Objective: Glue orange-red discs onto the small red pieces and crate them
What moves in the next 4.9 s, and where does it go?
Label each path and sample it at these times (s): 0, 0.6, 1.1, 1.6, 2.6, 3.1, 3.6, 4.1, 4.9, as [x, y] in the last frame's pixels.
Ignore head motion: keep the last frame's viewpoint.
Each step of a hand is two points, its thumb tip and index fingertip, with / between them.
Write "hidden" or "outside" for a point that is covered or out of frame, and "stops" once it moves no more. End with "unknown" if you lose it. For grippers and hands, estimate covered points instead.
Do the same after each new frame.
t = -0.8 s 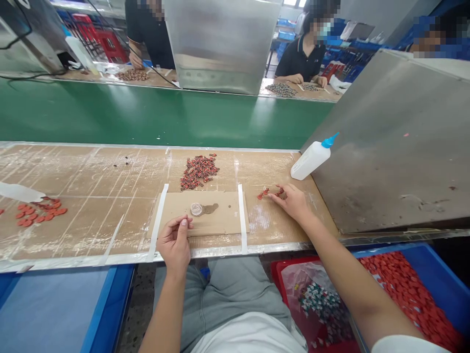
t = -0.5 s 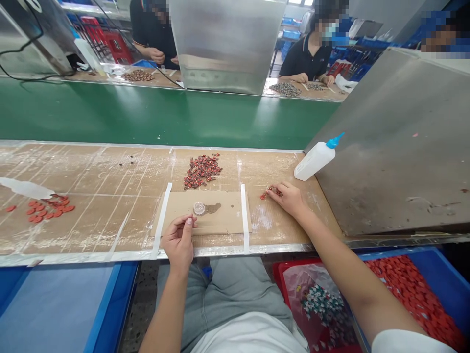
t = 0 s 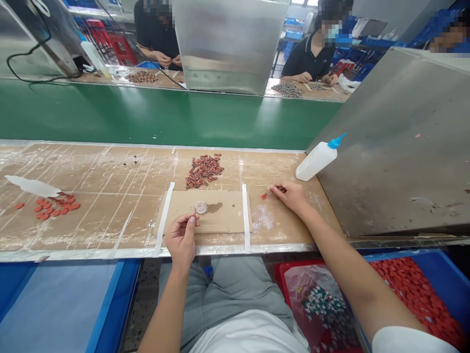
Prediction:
bunch of small red pieces with orange-red disc bases: [281, 189] [289, 203] [276, 254] [271, 289] outside outside outside outside hidden
left hand: [194, 218]/[193, 214] [205, 225]/[204, 220] [254, 256]/[251, 243] [253, 269]/[249, 264] [119, 334]/[139, 312] outside [143, 329]/[127, 351] [138, 324]/[128, 338] [135, 328]/[127, 338]
right hand: [272, 188]/[273, 189] [278, 197]/[278, 201] [263, 243]/[261, 242] [258, 270]/[255, 265] [130, 342]/[147, 332] outside outside outside outside

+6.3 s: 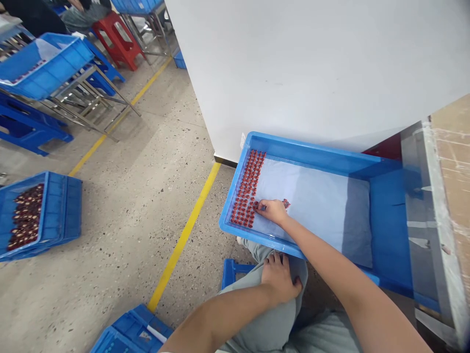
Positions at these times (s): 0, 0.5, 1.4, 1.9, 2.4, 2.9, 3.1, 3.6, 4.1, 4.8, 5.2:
small red piece with disc base: hidden hidden hidden hidden [281, 208] [277, 204] [268, 199] [261, 197] [263, 200] [259, 205] [259, 206]
right hand: [257, 209]/[260, 209] [261, 207]/[262, 206] [281, 193]/[281, 193] [284, 211]/[285, 211] [277, 211]/[278, 209] [276, 206]/[273, 204] [270, 202]/[265, 199] [263, 200]/[258, 196] [264, 202]/[260, 198] [257, 209]/[256, 207] [256, 209]/[255, 208]

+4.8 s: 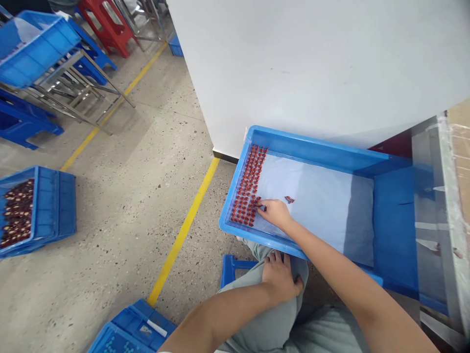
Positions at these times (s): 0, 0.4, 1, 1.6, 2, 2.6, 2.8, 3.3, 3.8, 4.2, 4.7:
small red piece with disc base: [288, 199] [288, 199] [288, 199] [288, 199] hidden hidden hidden [280, 201] [278, 199] [266, 194] [262, 190]
right hand: [258, 208]/[256, 206] [257, 207]/[256, 207] [261, 204]/[257, 201] [259, 204]/[257, 203] [265, 199]/[262, 195] [263, 198]/[261, 195] [279, 192]/[278, 187] [277, 205]/[275, 201] [277, 201]/[276, 195] [267, 197]/[265, 191] [263, 193]/[259, 188]

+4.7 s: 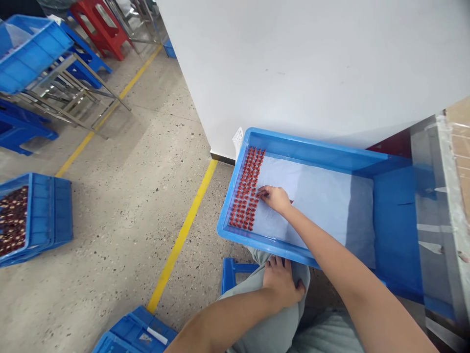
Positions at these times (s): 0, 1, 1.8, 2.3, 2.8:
small red piece with disc base: [292, 202] [291, 199] [279, 195] [263, 189] [262, 190]
right hand: [262, 196]/[257, 191] [287, 201]/[286, 197] [276, 198]/[275, 192] [263, 192]/[259, 185] [262, 193]/[257, 185]

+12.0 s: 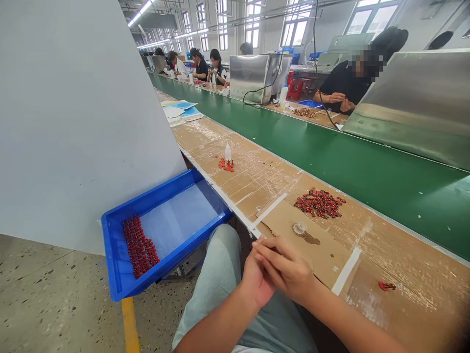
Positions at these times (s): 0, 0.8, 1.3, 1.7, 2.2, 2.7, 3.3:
orange-red discs: hidden [288, 262] [282, 260] [277, 251] [276, 251] [283, 233] [283, 225]
small red piece: hidden hidden hidden hidden [326, 213] [323, 218] [317, 222]
left hand: [264, 240]/[270, 245] [290, 265]/[290, 254] [282, 261]/[284, 252] [274, 252]/[274, 245] [273, 252]/[273, 245] [280, 235]/[277, 226] [281, 228]/[280, 221]
right hand: [266, 259]/[254, 250] [295, 262]/[294, 239] [290, 260]/[287, 238] [324, 222]/[325, 213] [326, 216]/[323, 211] [324, 220]/[324, 218] [317, 223]/[319, 219]

